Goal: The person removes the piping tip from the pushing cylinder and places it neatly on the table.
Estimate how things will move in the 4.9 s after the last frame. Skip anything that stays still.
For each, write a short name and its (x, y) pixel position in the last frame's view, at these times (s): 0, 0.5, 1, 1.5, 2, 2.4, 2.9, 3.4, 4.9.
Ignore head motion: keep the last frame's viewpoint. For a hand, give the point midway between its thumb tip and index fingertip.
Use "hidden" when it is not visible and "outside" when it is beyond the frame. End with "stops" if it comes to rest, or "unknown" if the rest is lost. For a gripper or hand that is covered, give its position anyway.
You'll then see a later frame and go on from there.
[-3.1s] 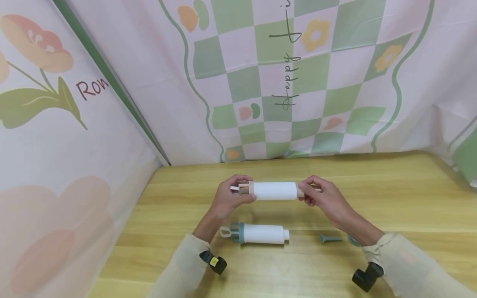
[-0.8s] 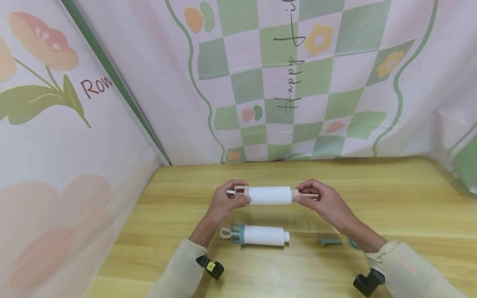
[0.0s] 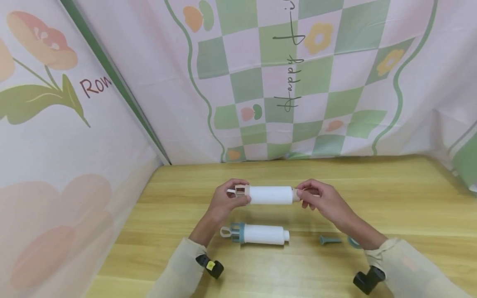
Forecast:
pink screw ring: (296, 195) (297, 196) (297, 195) (296, 195) (298, 195) (298, 197) (299, 196) (298, 197) (306, 192)

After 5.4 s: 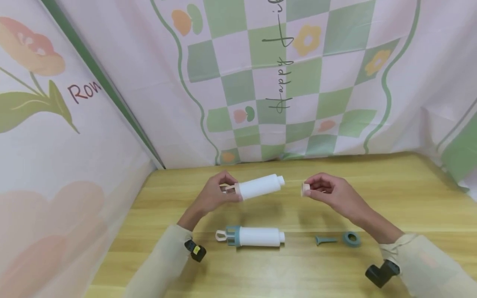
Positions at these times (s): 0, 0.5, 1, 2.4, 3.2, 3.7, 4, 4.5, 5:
pink screw ring: (306, 190) (307, 190) (310, 192) (308, 195) (306, 196) (303, 198) (302, 197) (298, 197) (294, 200)
left hand: (249, 192) (250, 186) (250, 184) (253, 185) (246, 182) (246, 182) (255, 190) (274, 202) (292, 201)
right hand: (315, 189) (317, 190) (320, 191) (318, 194) (316, 195) (314, 196) (312, 196) (310, 194) (306, 197)

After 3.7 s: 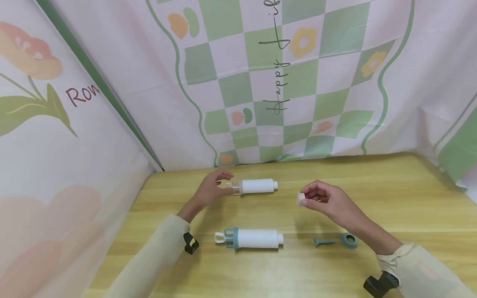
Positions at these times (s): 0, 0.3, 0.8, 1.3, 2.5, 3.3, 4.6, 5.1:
long pink piping tip: hidden hidden hidden hidden (295, 203) (293, 203) (280, 202) (279, 195)
pink screw ring: (301, 199) (300, 198) (296, 198) (292, 202) (287, 200) (286, 203) (285, 202) (295, 197)
left hand: (244, 184) (253, 191) (272, 203) (290, 203) (295, 200) (295, 202) (292, 201) (289, 195)
right hand: (311, 197) (310, 197) (308, 195) (304, 198) (308, 203) (307, 202) (296, 199) (305, 194)

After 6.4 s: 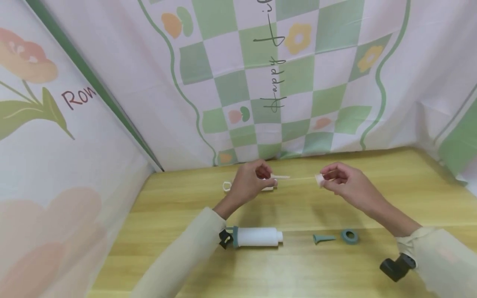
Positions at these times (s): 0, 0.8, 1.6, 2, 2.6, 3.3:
long pink piping tip: (279, 176) (298, 169) (306, 175) (307, 179) stops
left hand: (285, 179) (303, 171) (310, 178) (310, 181) stops

